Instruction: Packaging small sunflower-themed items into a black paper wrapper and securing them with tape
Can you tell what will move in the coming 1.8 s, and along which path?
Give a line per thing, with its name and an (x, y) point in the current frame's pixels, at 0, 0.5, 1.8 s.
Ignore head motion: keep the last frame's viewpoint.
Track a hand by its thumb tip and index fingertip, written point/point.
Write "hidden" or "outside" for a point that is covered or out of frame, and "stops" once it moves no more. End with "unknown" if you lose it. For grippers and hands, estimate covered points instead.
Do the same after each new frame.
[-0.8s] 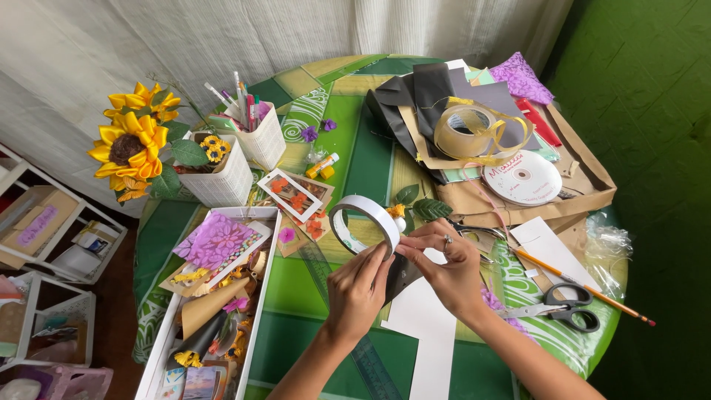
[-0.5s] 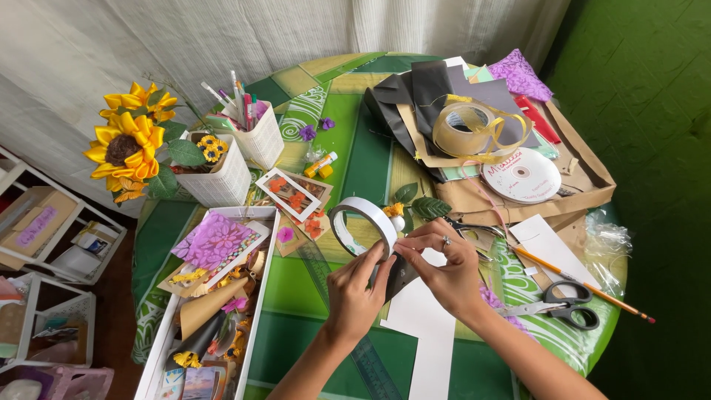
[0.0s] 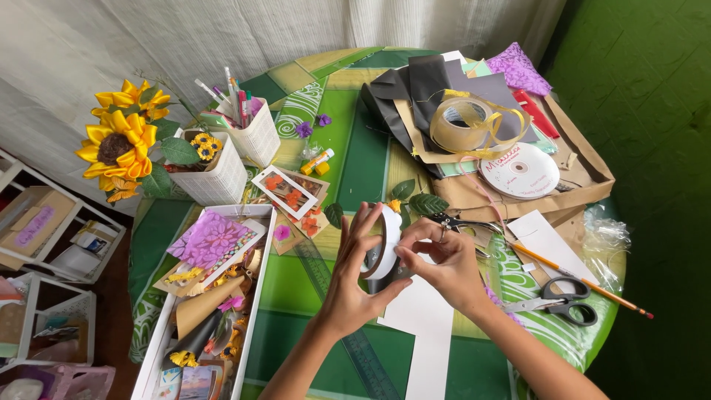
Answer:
white tape roll: (380, 243) (391, 266) (395, 271)
small black paper wrapper: (391, 274) (410, 269) (410, 265)
left hand: (412, 279)/(393, 246) (410, 302)/(382, 250) (400, 289)/(399, 235)
right hand: (399, 251)/(401, 254) (405, 251)/(407, 250) (544, 245)/(539, 238)

